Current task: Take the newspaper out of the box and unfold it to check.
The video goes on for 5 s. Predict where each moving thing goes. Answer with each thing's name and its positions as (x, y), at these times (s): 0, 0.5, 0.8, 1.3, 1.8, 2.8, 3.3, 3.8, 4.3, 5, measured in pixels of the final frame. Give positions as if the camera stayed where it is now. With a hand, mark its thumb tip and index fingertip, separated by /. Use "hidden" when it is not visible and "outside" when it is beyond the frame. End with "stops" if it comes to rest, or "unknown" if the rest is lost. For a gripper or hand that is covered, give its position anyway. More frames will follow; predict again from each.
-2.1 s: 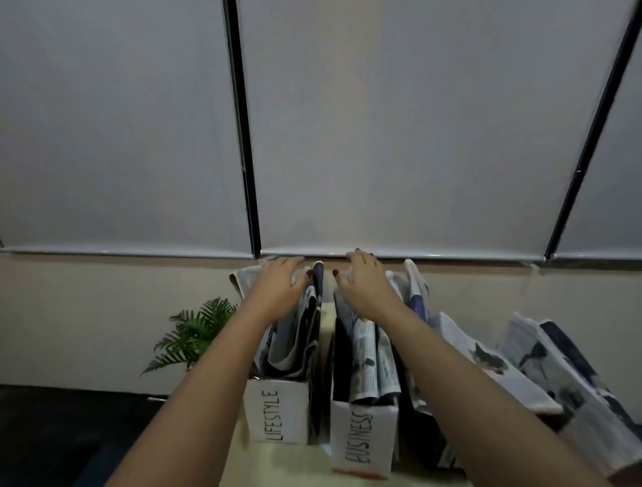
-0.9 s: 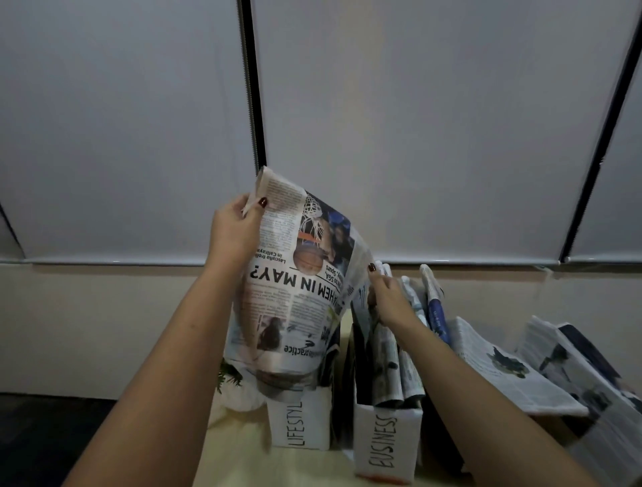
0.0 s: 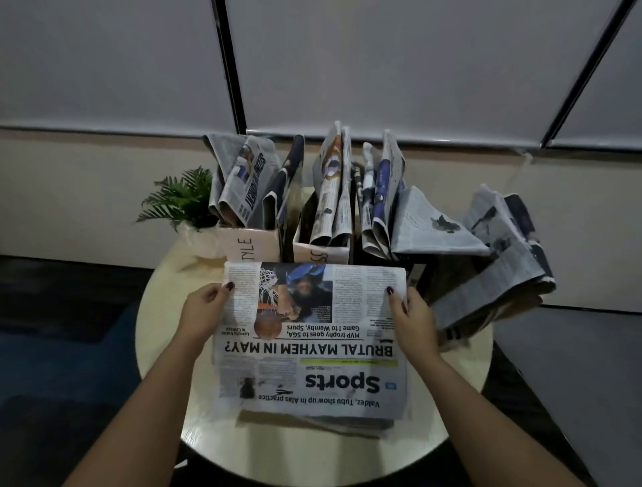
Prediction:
Philippine Star newspaper with Sports page: (311, 343) (299, 371) (308, 374) (315, 389) (291, 338) (298, 308) (296, 234) (297, 315) (298, 379) (271, 393)
left hand: (230, 285)/(235, 300) (234, 309)/(237, 298) (216, 321)/(237, 297) (273, 325)/(282, 296) (234, 282)/(247, 276) (230, 269)/(233, 278) (188, 184)/(199, 208) (204, 342)/(211, 367) (217, 393)/(203, 374) (211, 397)/(168, 354)
right hand: (391, 291)/(391, 306) (384, 323)/(380, 320) (371, 327)/(382, 318) (386, 334)/(392, 311) (371, 323)/(365, 302) (381, 275)/(375, 276) (399, 198)/(394, 200) (373, 344)/(368, 351) (368, 390)/(380, 398) (346, 388)/(337, 385)

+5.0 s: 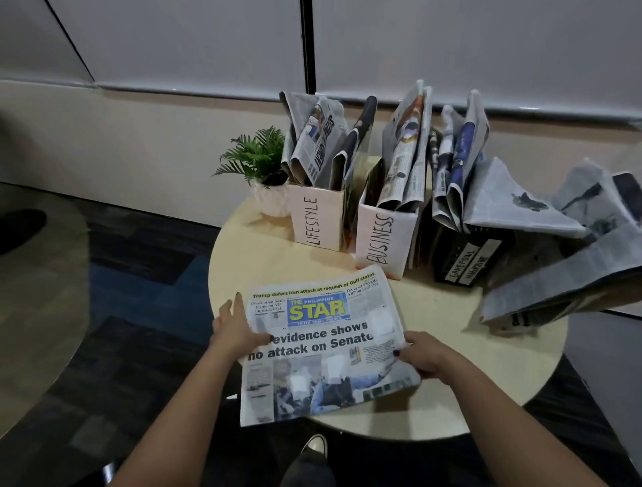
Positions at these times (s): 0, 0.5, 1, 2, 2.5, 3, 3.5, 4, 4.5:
Philippine Star newspaper with Sports page: (323, 346) (298, 339) (294, 320) (307, 294) stops
Business section newspaper: (352, 144) (352, 144) (352, 144) (344, 141) (342, 110) (348, 103) (332, 220) (335, 258) (319, 282)
left hand: (272, 337)/(237, 295) (300, 355)/(295, 317) (297, 312)/(286, 305) (337, 143)/(351, 133) (295, 7)/(306, 6) outside (283, 105)/(286, 136) (280, 179)/(282, 203) (298, 214)/(302, 230)
right hand: (397, 354)/(388, 349) (365, 296)/(359, 279) (340, 281)/(338, 276) (347, 251)/(371, 212) (369, 202)/(383, 174) (442, 136)/(457, 113) (500, 123)/(500, 130) (473, 213)/(490, 199) (432, 220)/(449, 195)

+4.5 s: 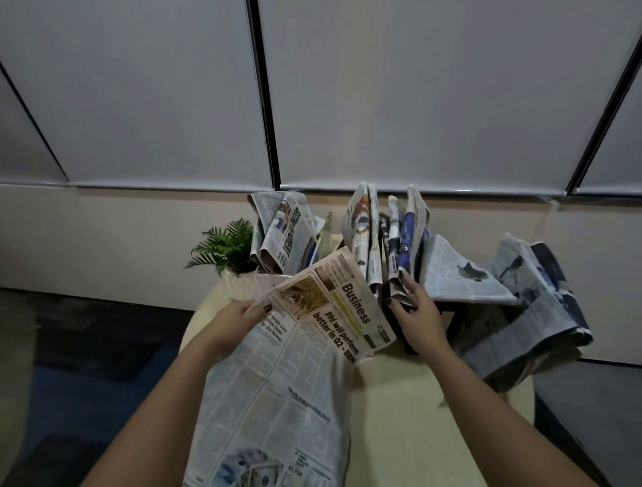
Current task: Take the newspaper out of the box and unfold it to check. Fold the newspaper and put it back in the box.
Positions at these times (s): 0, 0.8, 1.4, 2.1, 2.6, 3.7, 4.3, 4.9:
Business section newspaper: (291, 372) (297, 374) (295, 382) (293, 305) (308, 360) (285, 383) (258, 407) (268, 417)
left hand: (267, 306)/(270, 322) (240, 295)/(241, 317) (202, 327)/(211, 329) (175, 256)/(194, 270) (224, 401)/(229, 418) (240, 366)/(220, 348) (204, 376)/(205, 379) (232, 395)/(223, 367)
right hand: (389, 301)/(400, 277) (369, 369)/(362, 365) (370, 325)/(368, 326) (376, 246)/(368, 249) (393, 395)/(393, 410) (340, 333)/(332, 333) (316, 389)/(326, 372) (316, 392)/(348, 371)

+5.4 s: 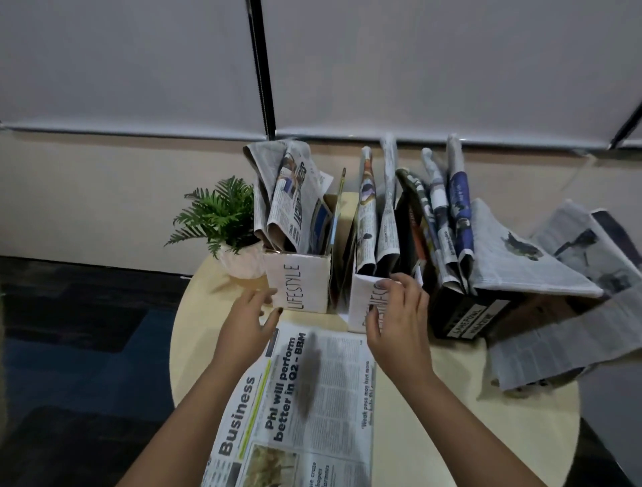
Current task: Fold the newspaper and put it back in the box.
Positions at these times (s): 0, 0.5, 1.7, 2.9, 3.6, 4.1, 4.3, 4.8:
Philippine Daily Inquirer newspaper: (366, 211) (366, 211) (359, 250) (263, 279) (322, 305) (332, 273) (338, 229) (328, 393)
left hand: (279, 307)/(276, 288) (380, 269)/(397, 232) (271, 220)/(285, 201) (90, 217)/(124, 249) (194, 250)/(203, 264) (198, 228)/(217, 249) (151, 198)/(184, 233) (219, 405)/(226, 436)
right hand: (373, 307)/(380, 283) (375, 318)/(406, 266) (414, 284)/(451, 241) (413, 225)/(439, 192) (435, 231)/(428, 238) (461, 199)/(444, 210) (514, 165)/(490, 173) (417, 383)/(414, 398)

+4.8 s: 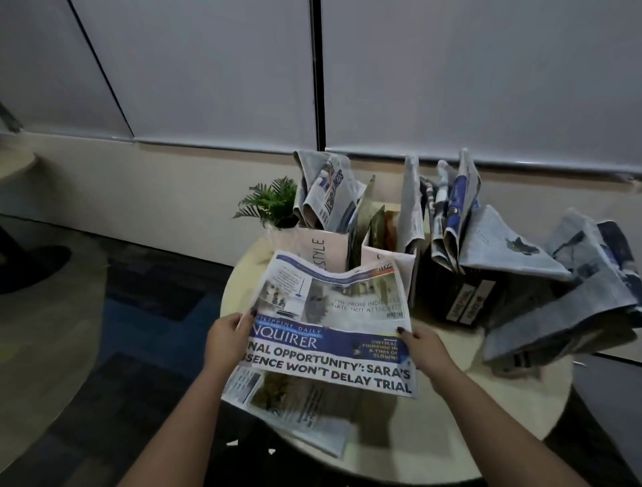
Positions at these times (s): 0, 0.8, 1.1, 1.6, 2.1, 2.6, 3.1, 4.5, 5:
Philippine Daily Inquirer newspaper: (329, 329) (331, 340) (339, 332) (342, 337) (304, 373) (309, 360) (312, 340) (325, 306) (325, 306)
text-heavy black-and-white newspaper: (410, 206) (410, 206) (410, 206) (410, 206) (410, 206) (410, 206) (410, 206) (371, 190) (333, 153)
left hand: (251, 313)/(252, 336) (266, 346)/(262, 334) (268, 344)/(253, 318) (302, 339)/(265, 312) (257, 327)/(251, 336) (271, 347)/(257, 325) (305, 288)/(305, 285) (352, 176)/(363, 165) (269, 116)/(273, 135)
right hand: (399, 331)/(397, 346) (395, 364)/(400, 365) (425, 323)/(421, 331) (368, 333)/(356, 328) (364, 352)/(357, 352) (353, 371)/(364, 357) (374, 307)/(376, 308) (384, 289)/(418, 252) (405, 219)/(417, 210)

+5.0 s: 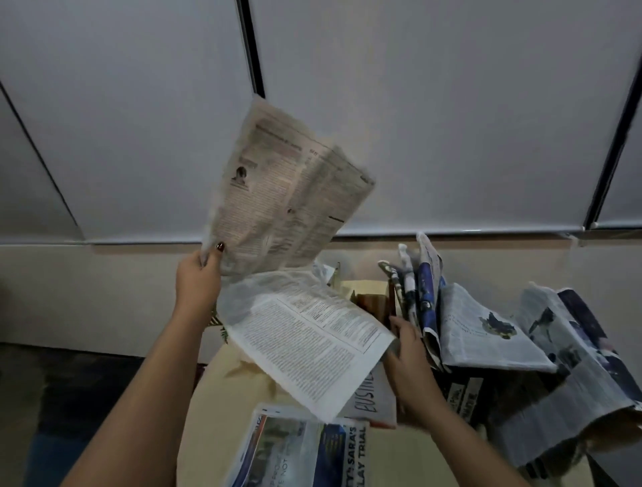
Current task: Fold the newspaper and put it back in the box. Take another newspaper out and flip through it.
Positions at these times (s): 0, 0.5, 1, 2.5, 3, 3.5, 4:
text-heavy black-and-white newspaper: (291, 266) (284, 336) (302, 339) (295, 353) (312, 481) outside outside
left hand: (219, 242)/(225, 259) (211, 302)/(214, 308) (233, 309)/(231, 319) (202, 403)/(190, 418) outside outside outside
right hand: (377, 331)/(387, 313) (358, 380)/(355, 397) (362, 318)/(371, 322) (388, 384)/(393, 401) outside outside outside

